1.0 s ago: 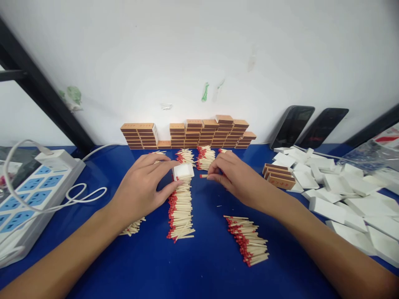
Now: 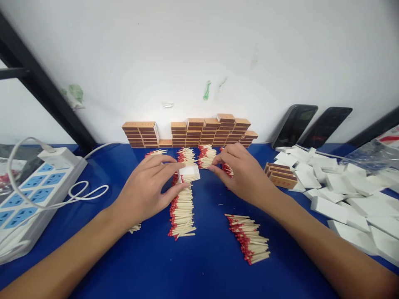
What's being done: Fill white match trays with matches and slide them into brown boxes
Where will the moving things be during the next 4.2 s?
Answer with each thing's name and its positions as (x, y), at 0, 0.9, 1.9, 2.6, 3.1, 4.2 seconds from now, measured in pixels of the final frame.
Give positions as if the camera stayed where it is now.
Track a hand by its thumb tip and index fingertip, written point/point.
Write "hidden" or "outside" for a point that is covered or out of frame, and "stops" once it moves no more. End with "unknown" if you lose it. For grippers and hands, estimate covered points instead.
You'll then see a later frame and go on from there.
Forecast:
white match tray: (189, 173) (186, 172) (187, 175) (192, 180) (188, 174) (186, 174)
small bunch of red-tipped matches: hidden (203, 175) (202, 172) (193, 178) hidden hidden
right hand: (211, 168)/(213, 168) (208, 174)/(210, 176) (208, 170)/(211, 174) (202, 178)/(201, 181) (212, 170)/(210, 167) (209, 170)/(212, 173)

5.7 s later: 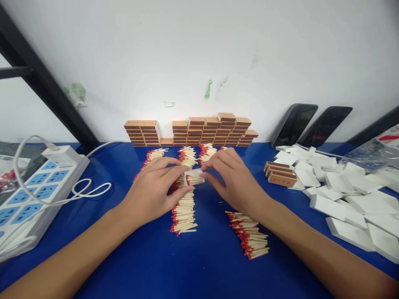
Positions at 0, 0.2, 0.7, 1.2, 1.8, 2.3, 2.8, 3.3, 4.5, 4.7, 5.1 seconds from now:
white match tray: (194, 177) (190, 174) (190, 173) (189, 173) (193, 176) (189, 172) stops
small bunch of red-tipped matches: hidden hidden (207, 169) (206, 170) (195, 174) hidden hidden hidden hidden hidden hidden
left hand: (191, 185)/(192, 168) (187, 183)/(187, 166) (188, 183)/(185, 166) (187, 182)/(185, 166) (190, 185)/(189, 167) (187, 182)/(185, 165) stops
right hand: (204, 172)/(204, 172) (213, 164)/(210, 163) (210, 168)/(210, 169) (210, 169)/(212, 171) (202, 172)/(203, 172) (211, 164)/(210, 165) (210, 169)/(211, 169) (211, 171)/(216, 173) (209, 171)/(211, 171) stops

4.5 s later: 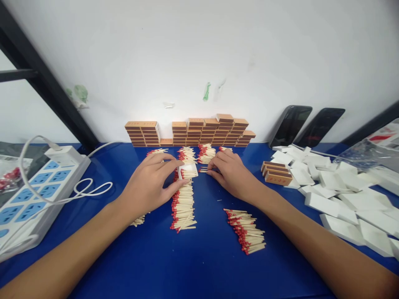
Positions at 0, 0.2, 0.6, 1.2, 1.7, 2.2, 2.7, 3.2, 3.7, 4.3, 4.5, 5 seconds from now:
white match tray: (188, 171) (188, 171) (188, 172) (188, 172) (195, 180) (192, 175) stops
small bunch of red-tipped matches: (205, 170) (205, 171) (205, 174) (206, 168) (196, 177) hidden hidden hidden hidden hidden hidden hidden
left hand: (186, 180)/(184, 164) (186, 180)/(183, 165) (185, 180)/(183, 165) (186, 181)/(184, 165) (192, 188)/(192, 172) (189, 183)/(187, 167) stops
right hand: (208, 170)/(210, 171) (208, 171)/(210, 172) (209, 170)/(212, 171) (209, 168)/(212, 170) (199, 175)/(200, 176) (211, 166)/(209, 165) (209, 167)/(209, 166) (210, 167)/(212, 169) (209, 167)/(208, 166) (209, 167)/(208, 165) (209, 167)/(209, 167) (210, 168)/(211, 170)

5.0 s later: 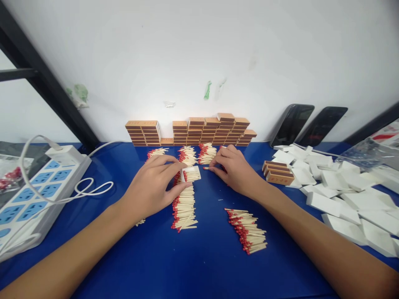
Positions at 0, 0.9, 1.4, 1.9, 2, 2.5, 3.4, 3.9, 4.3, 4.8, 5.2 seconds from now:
small bunch of red-tipped matches: (208, 169) (195, 174) hidden hidden hidden hidden hidden hidden hidden hidden hidden
small bunch of red-tipped matches: hidden hidden hidden hidden hidden (206, 171) (205, 172) (203, 165) (195, 173) stops
right hand: (210, 167)/(212, 169) (200, 171)/(199, 173) (211, 165)/(208, 163) (212, 165)/(213, 168) (213, 166)/(214, 168) (211, 169)/(211, 169) (207, 171)/(208, 173) (208, 165)/(209, 167) (200, 172)/(200, 173) stops

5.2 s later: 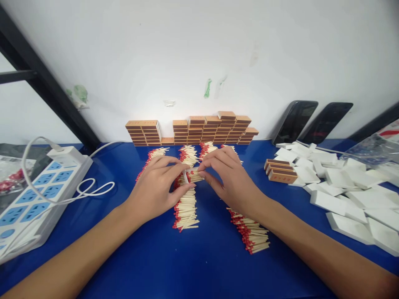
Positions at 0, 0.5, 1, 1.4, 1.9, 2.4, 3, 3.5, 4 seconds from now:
small bunch of red-tipped matches: hidden hidden (206, 167) (206, 167) (207, 167) (206, 168) (205, 164) (194, 174) (195, 175)
right hand: (201, 171)/(200, 174) (206, 165)/(204, 167) (212, 165)/(213, 167) (212, 168)/(213, 168) (211, 168)/(213, 169) (210, 168)/(212, 167) (211, 162)/(213, 163) (200, 173)/(200, 173) (200, 173)/(198, 176)

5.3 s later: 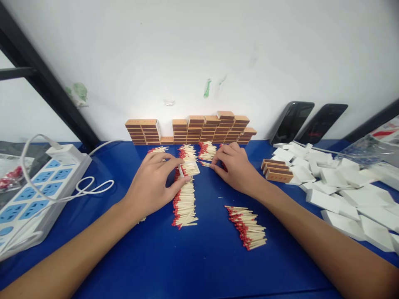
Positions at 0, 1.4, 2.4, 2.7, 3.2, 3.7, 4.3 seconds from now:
small bunch of red-tipped matches: (207, 164) (203, 164) (197, 167) (197, 169) (197, 168) (196, 173) (196, 172)
left hand: (189, 177)/(184, 163) (189, 179)/(185, 164) (191, 181)/(191, 165) stops
right hand: (213, 165)/(215, 166) (207, 164)/(211, 165) (205, 166)/(206, 168) (205, 167)/(205, 170) stops

